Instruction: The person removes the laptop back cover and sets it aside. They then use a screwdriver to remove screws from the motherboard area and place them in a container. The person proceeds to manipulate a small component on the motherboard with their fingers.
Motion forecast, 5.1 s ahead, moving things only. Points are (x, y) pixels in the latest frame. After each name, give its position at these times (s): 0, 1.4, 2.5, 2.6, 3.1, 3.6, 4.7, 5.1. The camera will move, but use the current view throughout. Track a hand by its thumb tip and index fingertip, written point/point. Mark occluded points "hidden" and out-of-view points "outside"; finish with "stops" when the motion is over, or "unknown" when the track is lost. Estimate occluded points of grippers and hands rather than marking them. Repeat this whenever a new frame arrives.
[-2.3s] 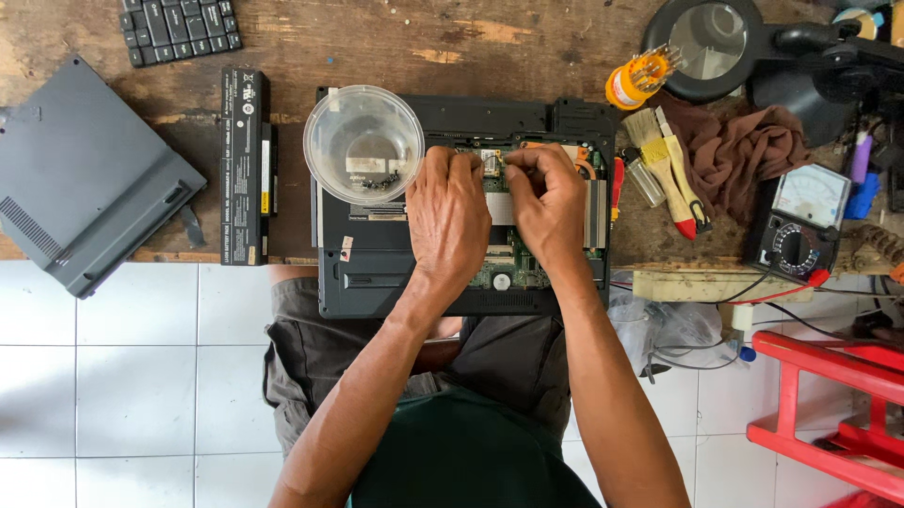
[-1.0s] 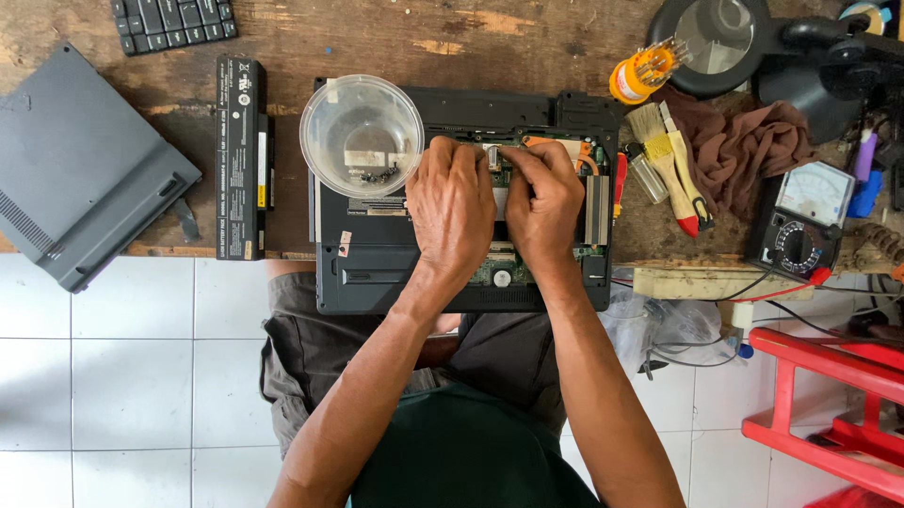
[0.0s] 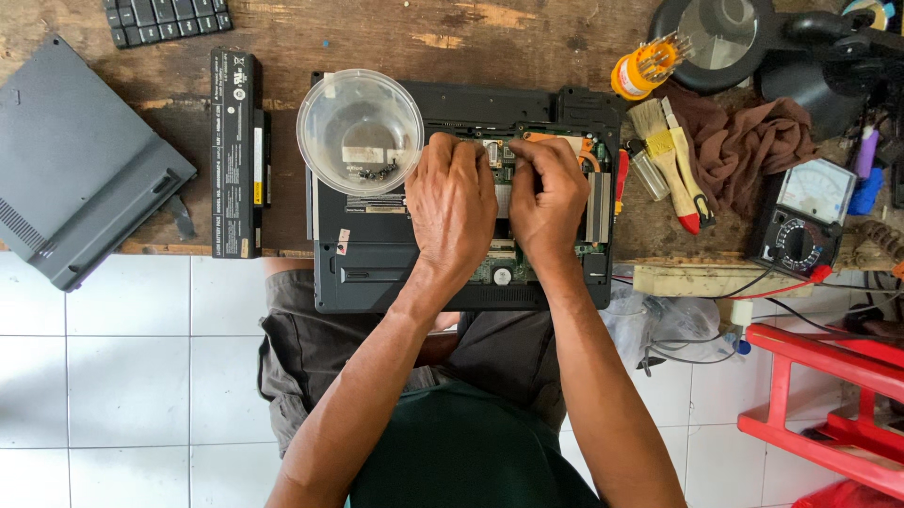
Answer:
left hand: (479, 156)/(480, 159) (472, 143)/(475, 133) (458, 188)/(478, 147) (461, 189)/(478, 145) (463, 185)/(477, 147) stops
right hand: (526, 155)/(508, 144) (508, 168)/(496, 149) (508, 167)/(495, 149) (510, 166)/(495, 151) (526, 155)/(515, 140) stops

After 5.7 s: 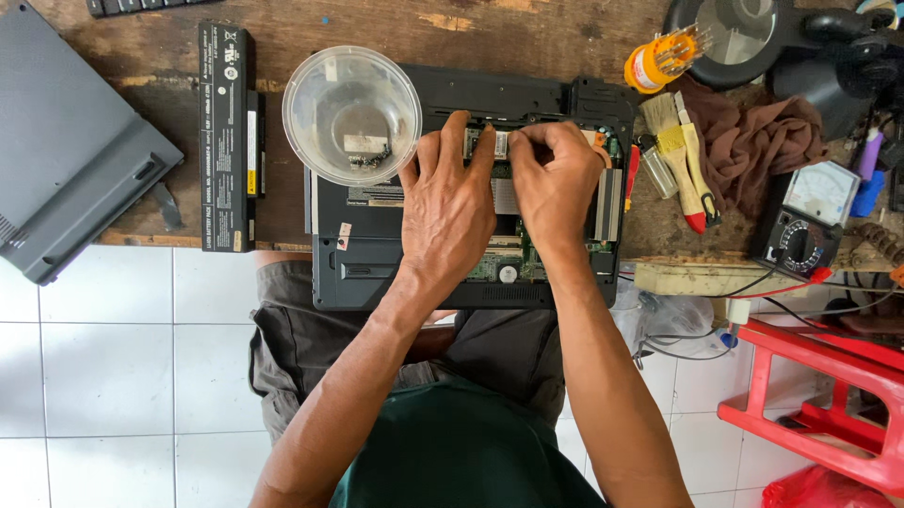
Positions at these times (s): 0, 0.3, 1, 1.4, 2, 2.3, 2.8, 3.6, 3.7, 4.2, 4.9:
left hand: (477, 175)/(488, 135) (477, 177)/(489, 135) (474, 178)/(490, 133) (473, 179)/(489, 134) (476, 184)/(489, 133) (476, 180)/(487, 134) (478, 177)/(486, 137) (479, 176)/(489, 140) (479, 175)/(492, 140) (486, 173)/(507, 145) (491, 176)/(507, 142)
right hand: (522, 135)/(518, 138) (523, 140)/(517, 138) (527, 146)/(516, 136) (527, 149)/(514, 138) (514, 155)/(512, 144) (512, 154)/(514, 138) (528, 145)/(520, 133) (531, 146)/(515, 134) (531, 146)/(515, 135) (528, 146)/(514, 138) (513, 134)/(509, 132)

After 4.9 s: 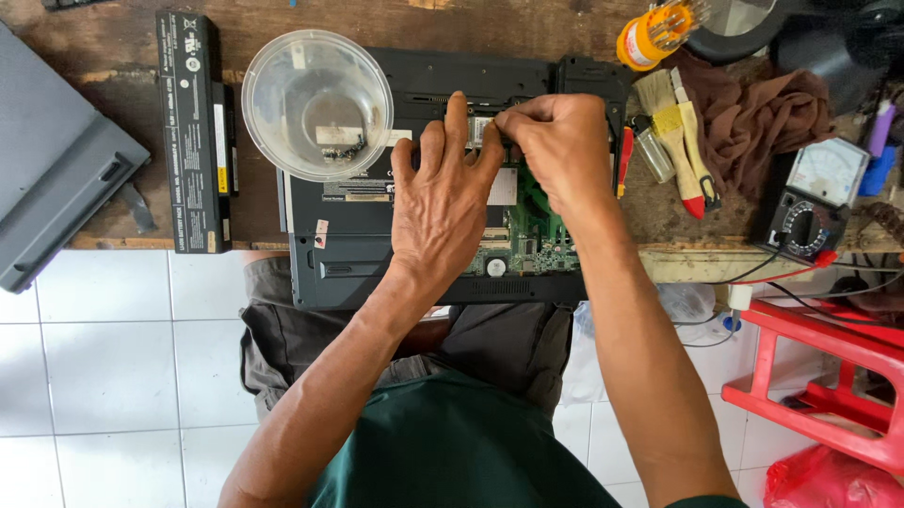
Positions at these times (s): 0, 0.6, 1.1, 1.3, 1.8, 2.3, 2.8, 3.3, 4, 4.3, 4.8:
left hand: (476, 166)/(491, 129) (460, 168)/(469, 136) (460, 180)/(473, 130) (461, 173)/(476, 133) (460, 177)/(473, 137) (462, 182)/(474, 142) (460, 187)/(475, 123) (459, 187)/(473, 123) (458, 185)/(474, 122) (462, 192)/(475, 121) (463, 183)/(473, 120)
right hand: (497, 120)/(494, 118) (500, 119)/(497, 120) (501, 118)/(501, 126) (499, 119)/(499, 129) (502, 122)/(498, 127) (505, 116)/(502, 126) (516, 116)/(513, 121) (506, 125)/(501, 131) (510, 131)/(495, 127) stops

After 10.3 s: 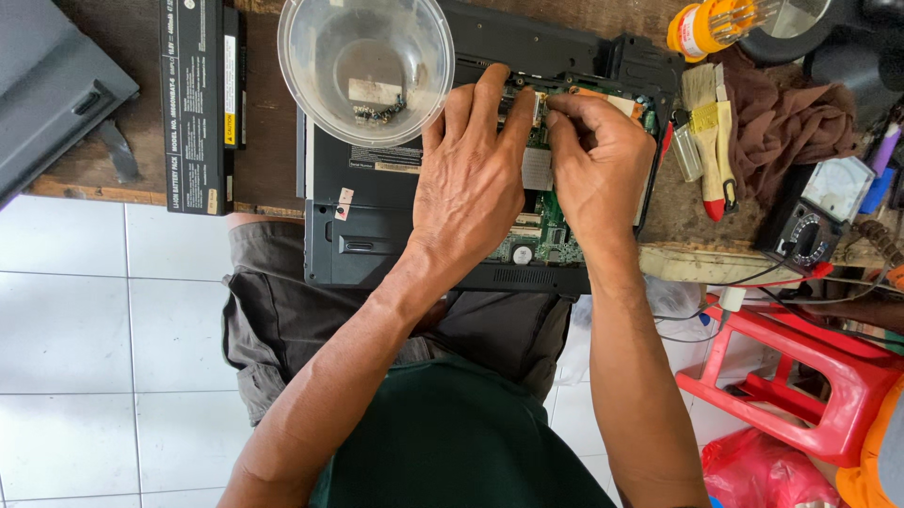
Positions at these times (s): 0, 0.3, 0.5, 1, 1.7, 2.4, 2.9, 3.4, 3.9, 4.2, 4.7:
left hand: (500, 165)/(526, 95) (502, 146)/(533, 92) (500, 154)/(540, 93) (495, 148)/(539, 97) (497, 155)/(528, 98) (498, 162)/(525, 106) (500, 165)/(530, 92) (507, 146)/(532, 92) (511, 146)/(533, 93) (513, 144)/(531, 92) (512, 153)/(523, 89)
right hand: (558, 114)/(545, 103) (557, 113)/(544, 105) (555, 114)/(541, 105) (559, 115)/(549, 104) (562, 118)/(552, 101) (560, 96)/(553, 97) (554, 106)/(544, 102) (556, 114)/(549, 94) (554, 115)/(546, 95) (553, 122)/(545, 98) (538, 133)/(541, 140)

